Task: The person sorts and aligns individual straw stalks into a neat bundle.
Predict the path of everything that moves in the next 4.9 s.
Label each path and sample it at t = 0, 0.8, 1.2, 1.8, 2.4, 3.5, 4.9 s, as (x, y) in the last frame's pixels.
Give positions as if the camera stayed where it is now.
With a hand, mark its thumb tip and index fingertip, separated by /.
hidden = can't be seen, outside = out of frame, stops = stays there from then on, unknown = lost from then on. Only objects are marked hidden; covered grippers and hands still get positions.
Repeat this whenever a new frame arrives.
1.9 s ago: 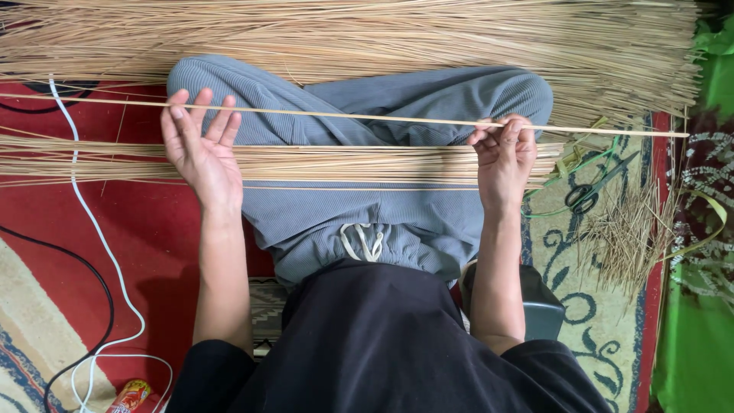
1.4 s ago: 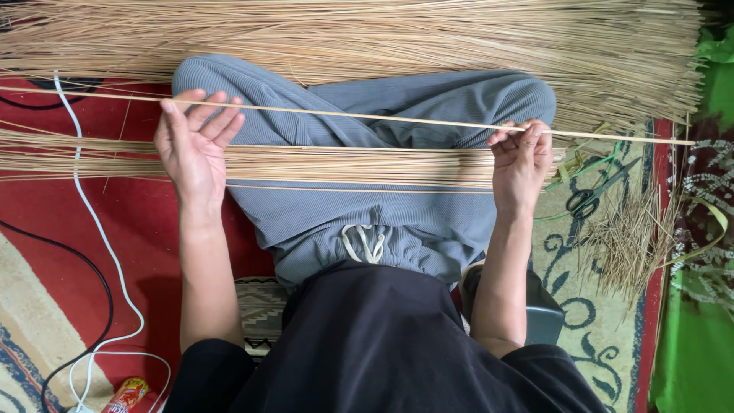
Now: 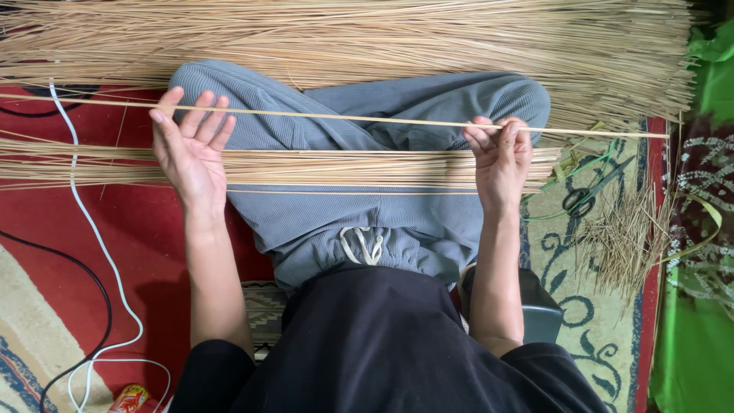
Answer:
long thin straw stalk: (335, 117) (329, 129) (342, 128) (318, 140) (268, 146) (263, 163) (260, 150)
left hand: (156, 114)/(183, 97) (237, 124)/(244, 101) (254, 127)/(271, 118) (263, 130)/(263, 110) (337, 142)/(337, 123) (344, 155)/(346, 148) (325, 146)/(344, 137)
right hand: (518, 126)/(505, 124) (507, 132)/(499, 125) (493, 138)/(493, 127) (500, 138)/(500, 125) (421, 150)/(435, 134) (415, 146)/(433, 137) (465, 146)/(452, 141)

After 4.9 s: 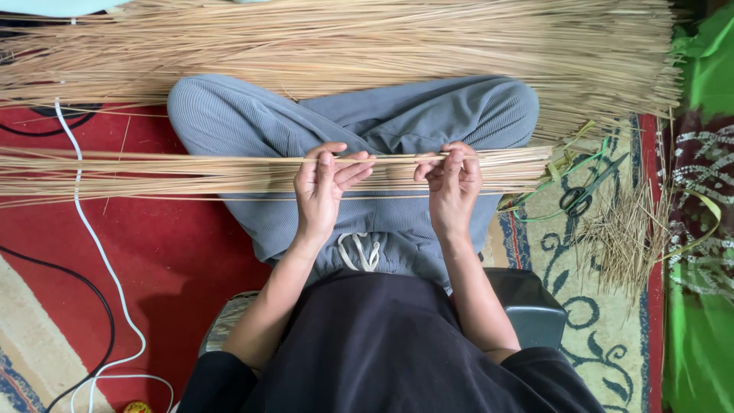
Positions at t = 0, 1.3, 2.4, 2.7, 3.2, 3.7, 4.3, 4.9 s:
long thin straw stalk: (258, 161) (277, 145) (297, 151) (305, 150) (304, 147) (298, 155) hidden hidden
left hand: (322, 156)/(340, 146) (260, 142)/(269, 129) (277, 146)/(294, 135) (251, 145)/(269, 134) (218, 136)/(248, 120) (205, 148)/(232, 134) (237, 158)/(254, 186) (341, 72)/(338, 74)
right hand: (461, 152)/(448, 148) (484, 138)/(487, 125) (471, 148)/(475, 145) (486, 145)/(490, 141) (521, 145)/(509, 140) (525, 149)/(507, 141) (491, 159)/(477, 178) (406, 77)/(406, 73)

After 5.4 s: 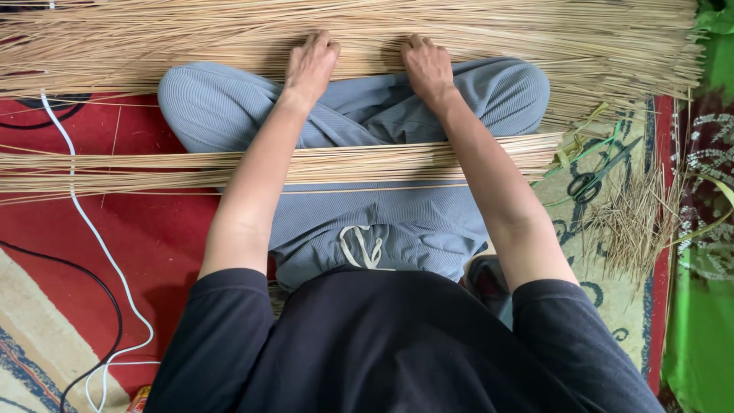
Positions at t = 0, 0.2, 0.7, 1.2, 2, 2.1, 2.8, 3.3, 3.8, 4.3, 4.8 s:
long thin straw stalk: hidden hidden (454, 50) (478, 138) (308, 172) (297, 166) (263, 187) (257, 185) (253, 186) (253, 159) (251, 162)
left hand: (323, 62)/(329, 53) (327, 56)/(334, 53) (342, 64)/(334, 66) (344, 127)/(379, 109) (264, 176)/(264, 154) (265, 170)/(264, 151) (325, 176)/(327, 155) (333, 174)/(336, 147) (336, 173)/(341, 145) (275, 156)/(294, 139) (313, 158)/(335, 154)
right hand: (416, 57)/(412, 52) (411, 50)/(418, 44) (579, 55)/(586, 55) (672, 151)/outside (501, 145)/(509, 136) (504, 149)/(500, 140) (473, 164)/(475, 152) (469, 170)/(475, 148) (508, 162)/(473, 159) (505, 151)/(478, 145) (472, 158)/(451, 148)

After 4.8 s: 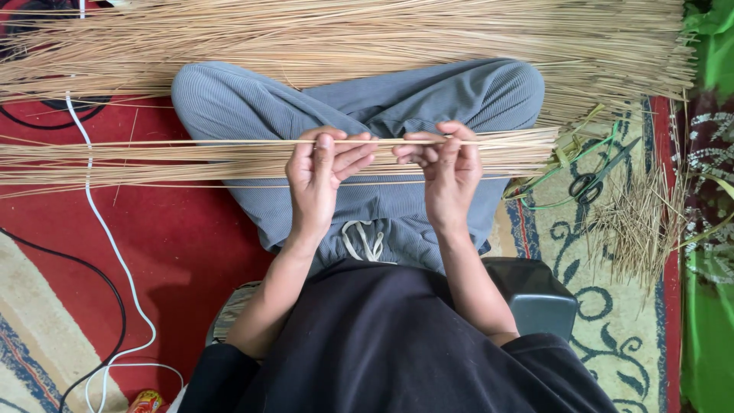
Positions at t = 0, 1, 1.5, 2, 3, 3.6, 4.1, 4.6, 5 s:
long thin straw stalk: (258, 141) (326, 135) (326, 137) (347, 137) (349, 134) (365, 133) stops
left hand: (315, 138)/(337, 136) (277, 136)/(311, 132) (300, 133)/(328, 135) (276, 128)/(307, 134) (250, 136)/(277, 127) (195, 130)/(228, 134) (162, 129)/(202, 135) (141, 125)/(179, 130) (124, 133)/(161, 130)
right hand: (466, 140)/(447, 132) (470, 133)/(445, 131) (448, 136)/(423, 130) (465, 128)/(441, 130) (468, 139)/(442, 135) (492, 127)/(468, 129) (510, 124)/(487, 128) (533, 122)/(507, 125) (531, 123)/(508, 126)

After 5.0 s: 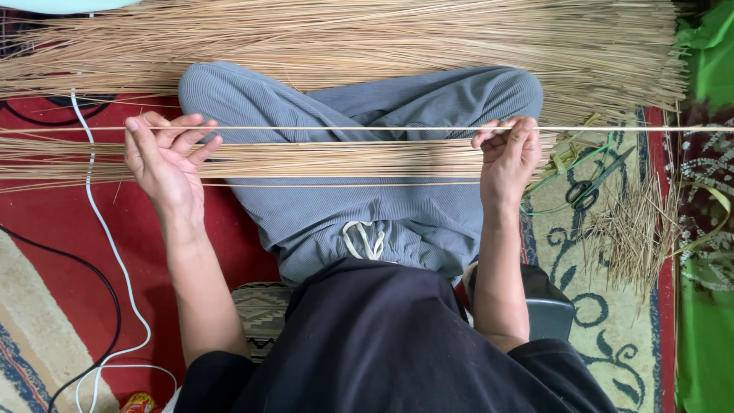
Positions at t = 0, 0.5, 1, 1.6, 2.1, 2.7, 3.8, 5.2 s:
long thin straw stalk: (367, 128) (367, 127) (351, 133) (336, 128) (300, 139) (268, 144) (269, 133) (302, 132)
left hand: (126, 126)/(163, 123) (127, 123)/(164, 122) (256, 133)/(279, 130) (205, 125)/(226, 123) (261, 132)/(279, 129) (321, 135)/(334, 129) (237, 125)/(252, 121) (239, 121)/(272, 129)
right hand: (533, 124)/(510, 127) (536, 125)/(512, 128) (496, 132)/(479, 125) (504, 126)/(489, 125) (518, 134)/(494, 132) (468, 140)/(440, 139) (521, 137)/(496, 132) (528, 129)/(499, 130)

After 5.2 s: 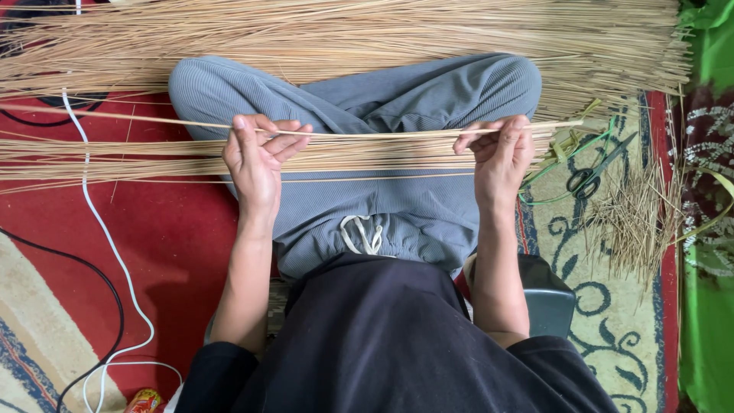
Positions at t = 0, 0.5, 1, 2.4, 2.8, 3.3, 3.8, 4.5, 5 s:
long thin straw stalk: (296, 133) (265, 134) (265, 129) (353, 138) (335, 130) (363, 135) (362, 130) (361, 128) (338, 127)
left hand: (232, 123)/(266, 131) (299, 127)/(315, 122) (309, 128)/(330, 130) (322, 130)/(344, 133) (337, 128)/(359, 129) (257, 126)/(285, 129) (177, 120)/(207, 122) (174, 117)/(201, 122) (225, 128)/(235, 122)
right hand: (524, 124)/(495, 126) (486, 126)/(457, 127) (490, 133)/(464, 130) (456, 130)/(429, 133) (419, 135)/(401, 136) (449, 122)/(430, 129) (494, 112)/(475, 117) (529, 107)/(512, 112) (544, 119)/(521, 122)

